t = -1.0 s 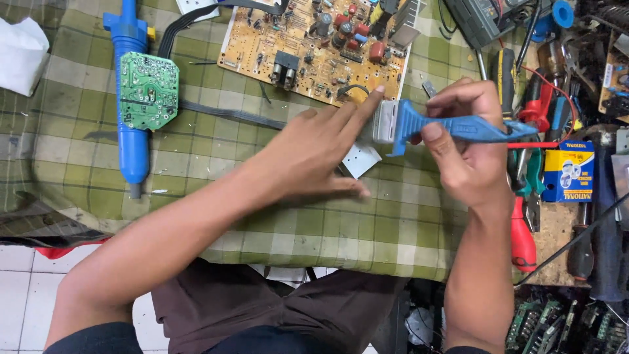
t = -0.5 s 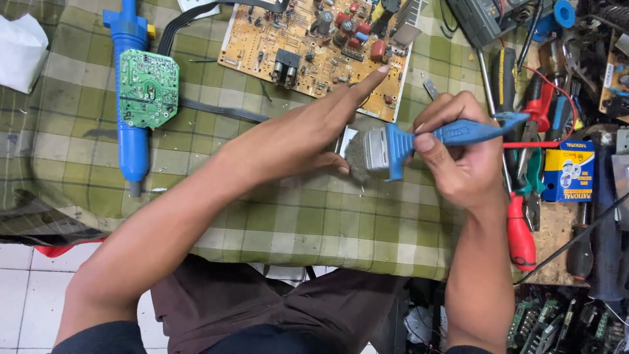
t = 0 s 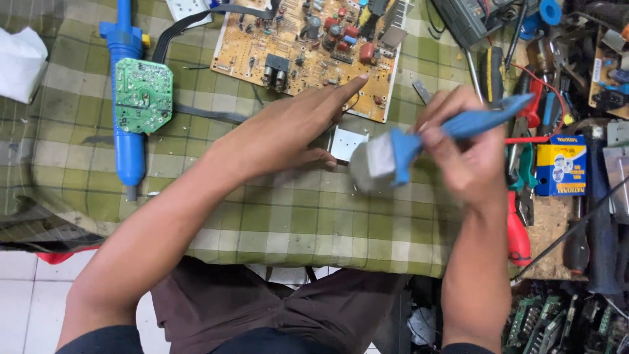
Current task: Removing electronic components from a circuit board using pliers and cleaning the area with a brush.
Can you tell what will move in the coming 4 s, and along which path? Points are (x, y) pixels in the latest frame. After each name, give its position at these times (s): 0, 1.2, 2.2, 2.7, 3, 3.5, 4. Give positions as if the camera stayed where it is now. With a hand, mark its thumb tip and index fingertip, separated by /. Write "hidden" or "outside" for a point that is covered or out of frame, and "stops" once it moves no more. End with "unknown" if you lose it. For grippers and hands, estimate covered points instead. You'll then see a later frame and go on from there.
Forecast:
blue-handled brush: (408, 149) (427, 115) (424, 108) stops
small square aluminum heat sink: (347, 146) (391, 161) (389, 167) (387, 165) (388, 164) (386, 160) (384, 159)
long red-handled screwdriver: (511, 197) (511, 197) (522, 205) (506, 208) (497, 207) (507, 209) (532, 206)
left hand: (323, 167)/(358, 78) (388, 185)/(391, 140) (382, 191)/(388, 142) (383, 187)/(387, 145) (384, 188)/(387, 144) (383, 183)/(388, 140) (381, 181)/(384, 140)
right hand: (425, 130)/(431, 130) (467, 124)/(468, 123) (516, 223)/(525, 212) (525, 211)/(527, 197) (463, 213)/(497, 187) (482, 227)/(517, 196) (526, 227)/(530, 200)

